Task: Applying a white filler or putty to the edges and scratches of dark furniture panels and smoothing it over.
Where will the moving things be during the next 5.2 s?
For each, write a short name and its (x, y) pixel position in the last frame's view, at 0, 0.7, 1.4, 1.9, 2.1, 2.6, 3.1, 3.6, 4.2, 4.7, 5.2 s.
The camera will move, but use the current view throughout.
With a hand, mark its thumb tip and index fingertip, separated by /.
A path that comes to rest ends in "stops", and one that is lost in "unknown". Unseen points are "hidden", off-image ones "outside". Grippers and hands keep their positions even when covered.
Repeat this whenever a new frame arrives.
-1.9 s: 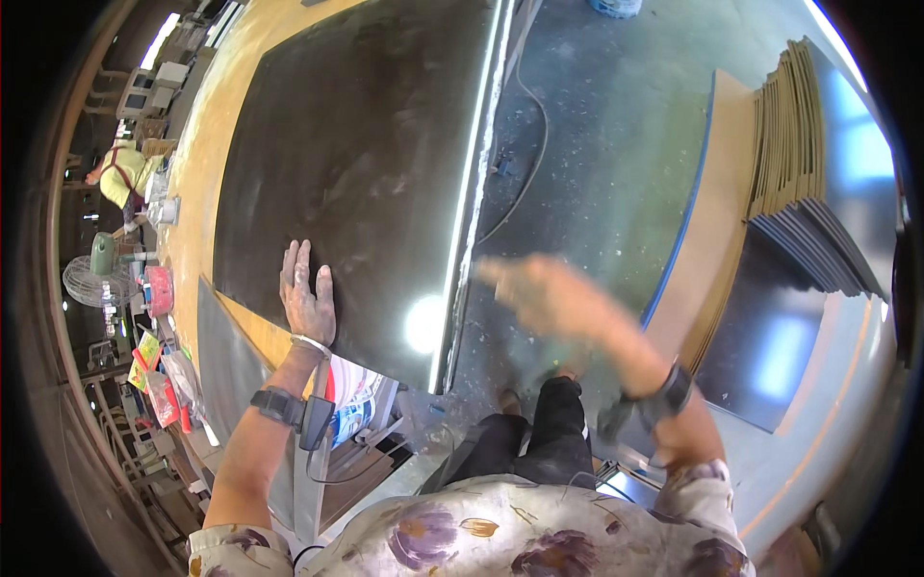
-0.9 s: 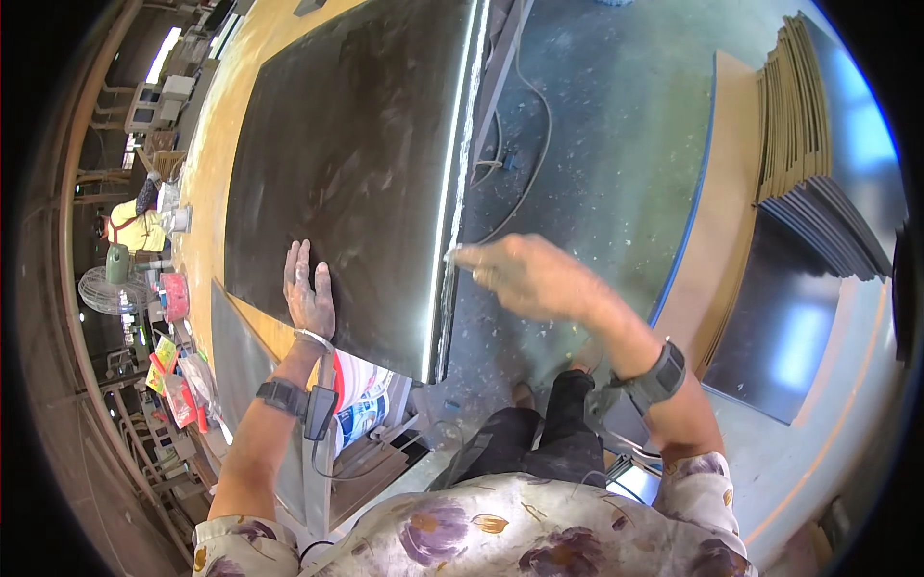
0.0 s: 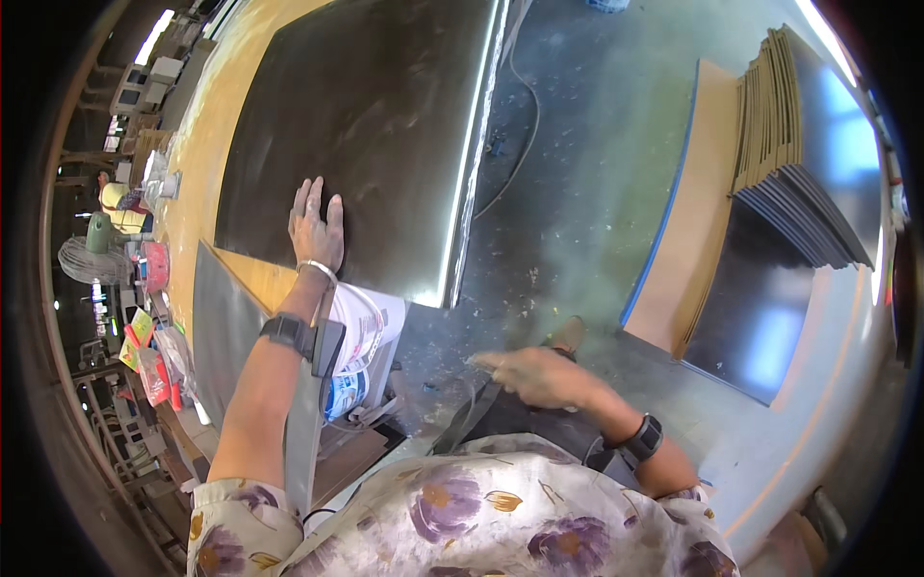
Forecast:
dark glossy panel with puttied edge: (361, 137) (361, 137) (361, 137) (361, 137) (361, 137) (361, 137) (361, 137) (361, 137) (363, 127) (221, 99) (299, 88)
narrow metal putty scraper: (505, 374) (532, 295) (487, 262) (484, 279) (491, 304) (494, 283) (517, 369) (628, 315) (690, 213) (513, 34) (323, 100)
left hand: (334, 199)/(318, 178) (392, 218)/(374, 184) unknown
right hand: (501, 373)/(479, 354) (523, 281)/(514, 251) (482, 272)/(477, 235) (477, 286)/(464, 249) (487, 308)/(475, 275) (492, 289)/(476, 257) (509, 368)/(499, 341) (618, 328)/(627, 307) (686, 219)/(678, 215) (510, 52)/(475, 34) (308, 137)/(205, 142)

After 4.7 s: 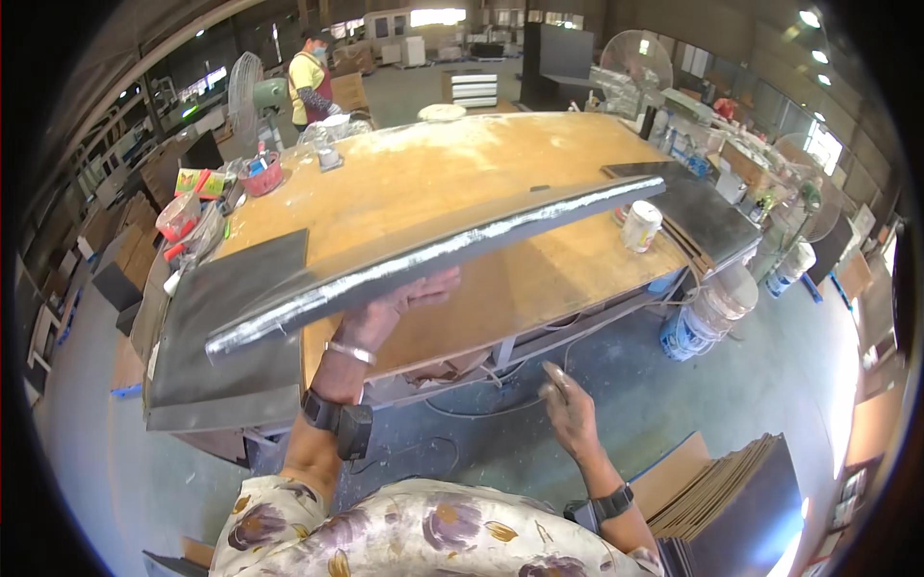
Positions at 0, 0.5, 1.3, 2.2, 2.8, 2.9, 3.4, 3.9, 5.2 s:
dark glossy panel with puttied edge: (426, 245) (458, 270) (448, 270) (459, 232) (462, 223) (458, 222) (451, 220) (452, 190) (493, 179)
narrow metal putty scraper: (559, 385) (472, 364) (635, 249) (430, 323) (550, 255) (568, 242) (594, 328) (597, 331) (589, 231)
left hand: (411, 279)/(437, 261) (362, 320)/(390, 304) (391, 293)/(430, 283) (393, 298)/(419, 282) (370, 271)/(382, 252) (365, 269)/(375, 248) (362, 260)/(382, 241) (394, 230)/(404, 221) (426, 240)/(406, 216)
right hand: (548, 392)/(545, 369) (445, 370)/(420, 337) (632, 246)/(636, 212) (400, 349)/(366, 311) (522, 265)/(508, 224) (547, 248)/(537, 206) (579, 308)/(578, 295) (578, 312)/(572, 306) (547, 242)/(551, 216)

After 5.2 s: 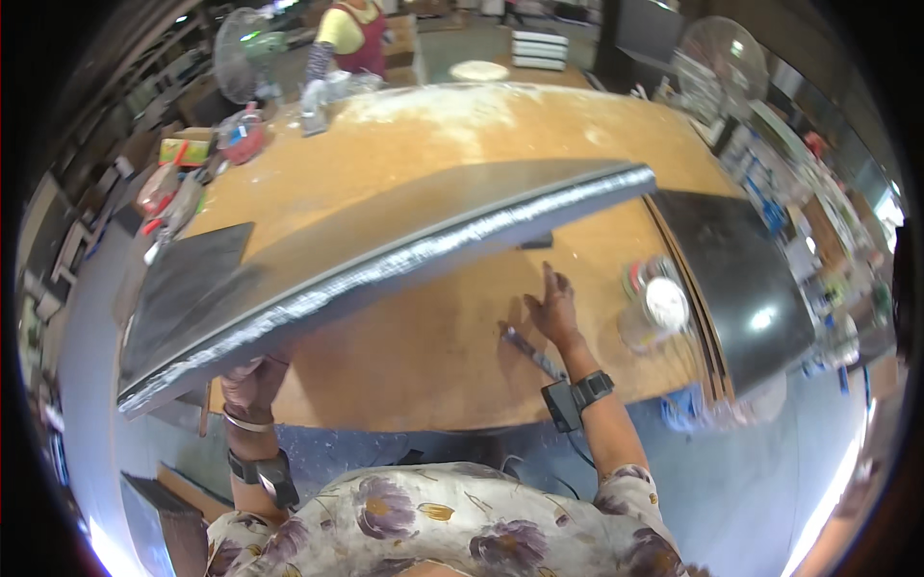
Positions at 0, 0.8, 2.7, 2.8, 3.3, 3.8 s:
dark glossy panel with puttied edge: (390, 242) (375, 230) (293, 194) (292, 184) (357, 202) (414, 218)
narrow metal putty scraper: (531, 353) (531, 353) (548, 353) (550, 350) (551, 357) (543, 360)
dark sanding block: (537, 241) (635, 253) (570, 306) stops
left hand: (247, 356)/(252, 300) (278, 326)/(301, 283) (290, 218)/(320, 188) (298, 206)/(325, 177) (386, 207)/(412, 186) (483, 228)/(504, 207)
right hand: (522, 300)/(540, 263) (620, 308)/(651, 237) (540, 343)/(531, 325) (548, 350)/(538, 333) (547, 348)/(537, 325) (548, 359)/(540, 332)

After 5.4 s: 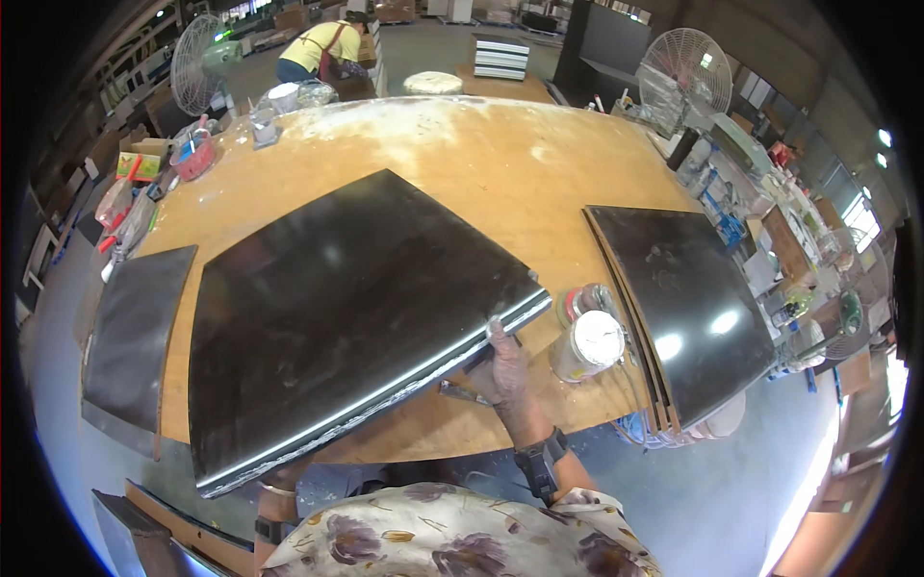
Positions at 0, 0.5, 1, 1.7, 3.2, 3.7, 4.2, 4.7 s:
dark glossy panel with puttied edge: (361, 317) (357, 333) (426, 274) (729, 389) (671, 318) (665, 301) stops
left hand: (294, 442)/(274, 420) (186, 415)/(202, 406) (244, 414)/(271, 406) (584, 419)/(579, 413) (652, 360)/(637, 360) (652, 373)/(642, 353) (604, 440)/(583, 432) (485, 387)/(455, 391)
right hand: (491, 316)/(468, 302) (470, 347)/(460, 342) (490, 446)/(531, 370) outside/(756, 547) (761, 380)/(749, 376) (751, 373)/(745, 379) (708, 398)/(700, 399) (676, 410)/(665, 412)

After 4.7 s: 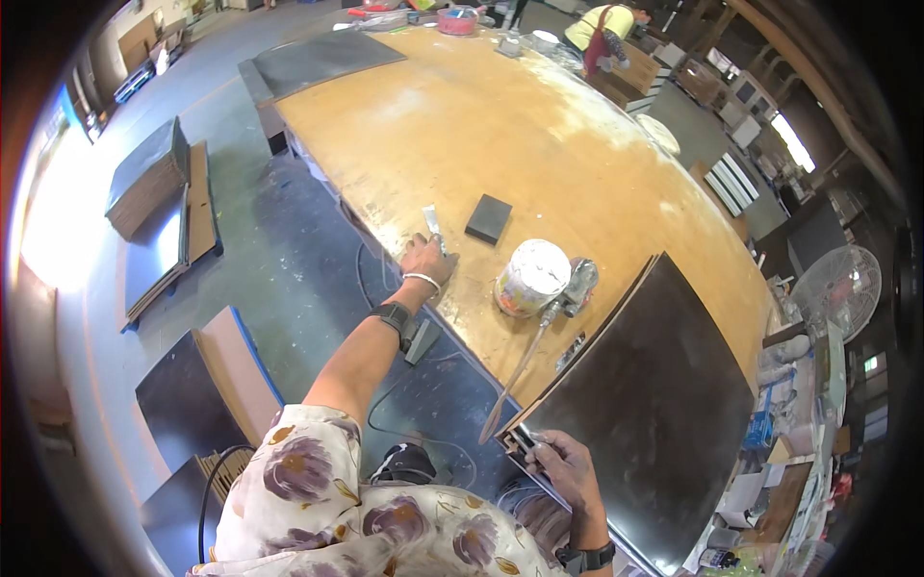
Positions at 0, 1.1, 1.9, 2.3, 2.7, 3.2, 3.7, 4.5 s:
dark glossy panel with puttied edge: (657, 404) (657, 404) (634, 415) (616, 405) stops
narrow metal putty scraper: (435, 231) (729, 506) (708, 514) (743, 450) (742, 427) (754, 402) (743, 431) (749, 410)
small blue plastic basket: (761, 430) (761, 430) (761, 430) (761, 430) (761, 430) (761, 430) (759, 413) (764, 386)
left hand: (456, 256)/(438, 239) (593, 385)/(597, 361) (550, 350)/(545, 326) (698, 408)/(699, 386) (699, 415)/(704, 387) stops
right hand: (538, 446)/(530, 438) (716, 508)/(724, 499) (691, 520)/(701, 512) (736, 455)/(743, 443) (740, 428)/(743, 416) (750, 398)/(750, 392) (742, 429)/(745, 420) (748, 411)/(751, 401)

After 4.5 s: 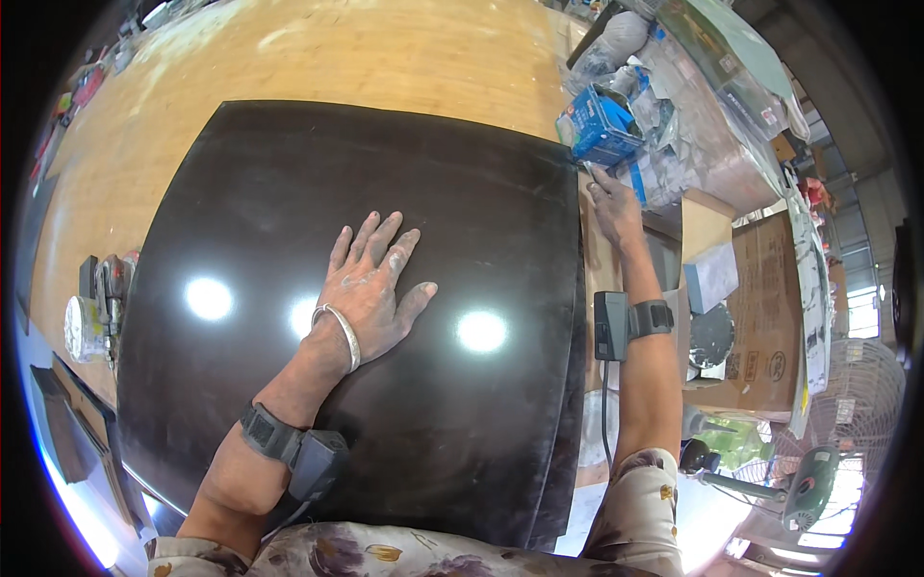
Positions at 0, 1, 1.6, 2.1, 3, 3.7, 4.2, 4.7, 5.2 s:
narrow metal putty scraper: (595, 182) (589, 182) (595, 172) (628, 221) (572, 363) (578, 372) (582, 346) (574, 392) (599, 518)
right hand: (596, 184)/(595, 164) (591, 185)/(582, 164) (602, 175)/(584, 162) (624, 230)/(618, 208) (572, 375)/(575, 345) (577, 383)/(576, 352) (592, 362)/(579, 339) (591, 410)/(571, 387) (600, 508)/(599, 481)

